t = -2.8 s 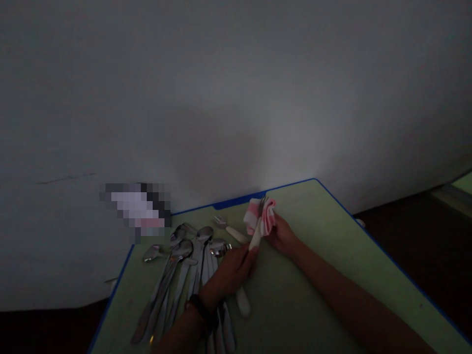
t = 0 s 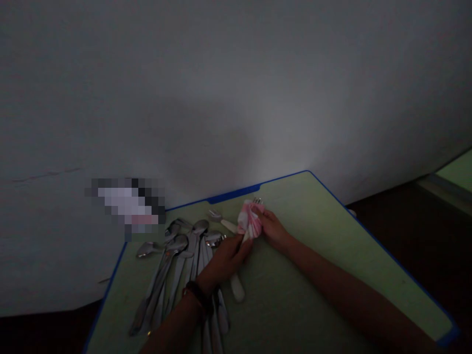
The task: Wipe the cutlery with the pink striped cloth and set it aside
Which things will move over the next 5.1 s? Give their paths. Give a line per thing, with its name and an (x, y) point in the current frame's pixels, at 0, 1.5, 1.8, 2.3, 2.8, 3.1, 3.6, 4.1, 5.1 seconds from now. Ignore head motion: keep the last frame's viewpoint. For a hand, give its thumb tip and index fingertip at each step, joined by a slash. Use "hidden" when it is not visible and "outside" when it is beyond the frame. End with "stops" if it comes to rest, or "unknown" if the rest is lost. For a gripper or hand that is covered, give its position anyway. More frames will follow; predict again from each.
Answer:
pink and white striped cloth: (251, 219) (255, 233) (257, 232) (257, 232) (255, 235) (251, 231) (270, 231) (264, 235) (276, 211)
small fork with white handle: (249, 226) (304, 179) (314, 185) (313, 182) (316, 185) stops
small fork with white handle: (235, 281) (235, 281) (235, 281) (235, 281) (235, 281) (235, 281) (235, 281) (226, 288) (239, 243)
left hand: (252, 242)/(248, 256) (253, 242)/(257, 237) (252, 242)/(257, 239) (253, 240)/(258, 239) (239, 240)/(243, 235) (226, 247)/(218, 251) (231, 262)/(226, 247) (233, 253)/(238, 225) (238, 245)/(240, 249)
right hand: (255, 208)/(249, 212) (303, 188)/(300, 185) (318, 190)/(317, 183) (312, 186)/(316, 180) (284, 218)/(283, 201) (265, 242)/(259, 227) (282, 223)/(272, 220) (278, 227)/(270, 226) (284, 216)/(280, 211)

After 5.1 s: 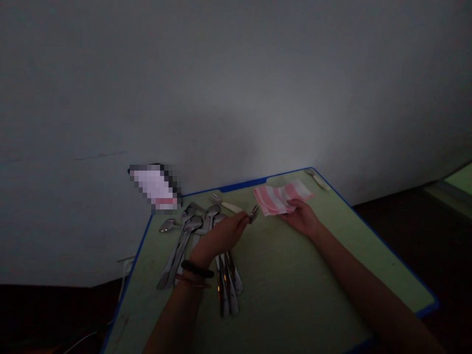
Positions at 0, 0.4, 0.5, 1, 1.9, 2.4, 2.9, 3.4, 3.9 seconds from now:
pink and white striped cloth: (280, 199) (274, 207) (274, 206) (273, 204) (274, 202) (277, 205) (276, 203) (277, 209) (270, 213)
small fork with white handle: (249, 217) (247, 222) (246, 220) (245, 215) (273, 217) (274, 204) (264, 201) (260, 200) (257, 202)
left hand: (247, 222)/(248, 227) (244, 226)/(245, 232) (241, 224)/(242, 231) (240, 219)/(243, 221) (276, 227)/(271, 231) (262, 216)/(261, 232) (255, 210)/(259, 223) stops
right hand: (287, 203)/(284, 199) (280, 207)/(278, 198) (279, 206)/(276, 199) (278, 204)/(272, 202) (289, 198)/(283, 201) (286, 196)/(286, 199) (284, 220)/(281, 197) (291, 203)/(288, 201) (279, 224)/(268, 219)

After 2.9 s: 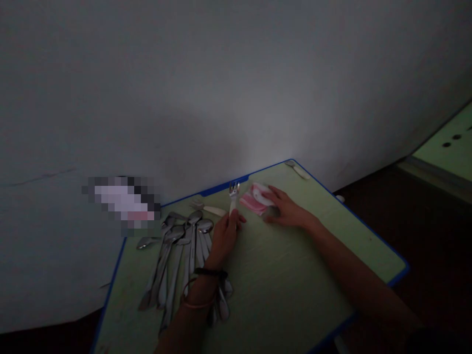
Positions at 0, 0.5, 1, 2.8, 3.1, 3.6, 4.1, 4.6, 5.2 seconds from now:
pink and white striped cloth: (257, 201) (260, 206) (252, 212) (261, 204) (245, 202) (247, 202) (243, 204) stops
small fork with white handle: (233, 204) (230, 203) (231, 204) (252, 219) (243, 217) stops
left hand: (236, 212)/(243, 223) (234, 212)/(240, 220) (235, 212)/(241, 221) (255, 223)/(256, 229) (247, 217)/(251, 230) stops
right hand: (267, 216)/(263, 194) (273, 198)/(269, 196) (262, 221)/(251, 218) (266, 194)/(259, 200) (242, 199)/(241, 199) (247, 193)/(241, 206) (241, 200)/(237, 200) (243, 200)/(239, 199) (245, 208)/(238, 203)

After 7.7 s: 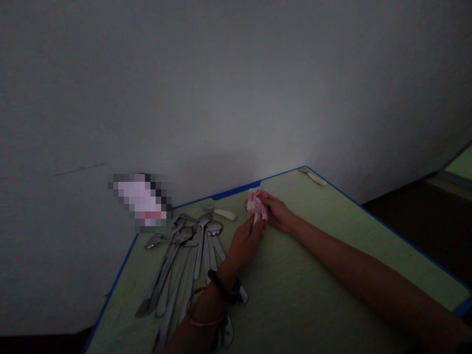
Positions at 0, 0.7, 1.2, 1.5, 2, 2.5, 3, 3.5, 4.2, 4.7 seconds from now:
left hand: (261, 222)/(265, 228) (263, 220)/(267, 230) (262, 221)/(266, 230) (263, 222)/(267, 227) (264, 223)/(267, 229) (264, 224)/(267, 227) (265, 224)/(267, 226) (264, 220)/(267, 227) (251, 212)/(256, 227) unknown
right hand: (257, 199)/(254, 195) (264, 191)/(253, 194) (270, 186)/(253, 192) (259, 192)/(251, 197) (259, 203)/(252, 201) (259, 203)/(251, 201) (259, 203)/(251, 201) (258, 197)/(252, 199) stops

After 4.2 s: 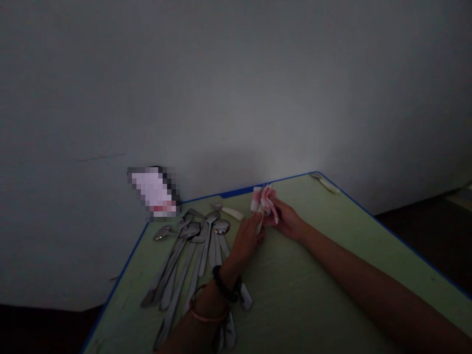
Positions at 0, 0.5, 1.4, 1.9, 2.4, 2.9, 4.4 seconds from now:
right hand: (268, 197)/(261, 200) (267, 198)/(260, 200) (277, 190)/(267, 194) (274, 190)/(261, 196) (277, 189)/(265, 195) (266, 199)/(264, 204) (274, 190)/(264, 202)

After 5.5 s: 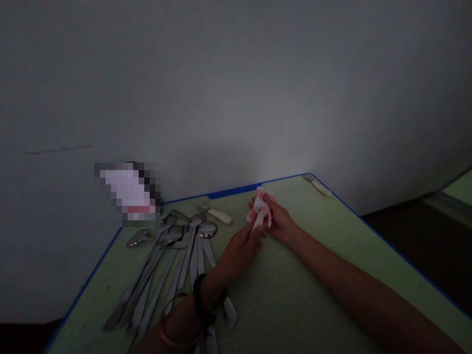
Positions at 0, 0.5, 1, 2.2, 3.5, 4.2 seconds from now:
right hand: (265, 195)/(256, 200) (258, 199)/(251, 203) (257, 204)/(256, 201) (261, 196)/(250, 200) (272, 192)/(255, 196) (256, 202)/(250, 203)

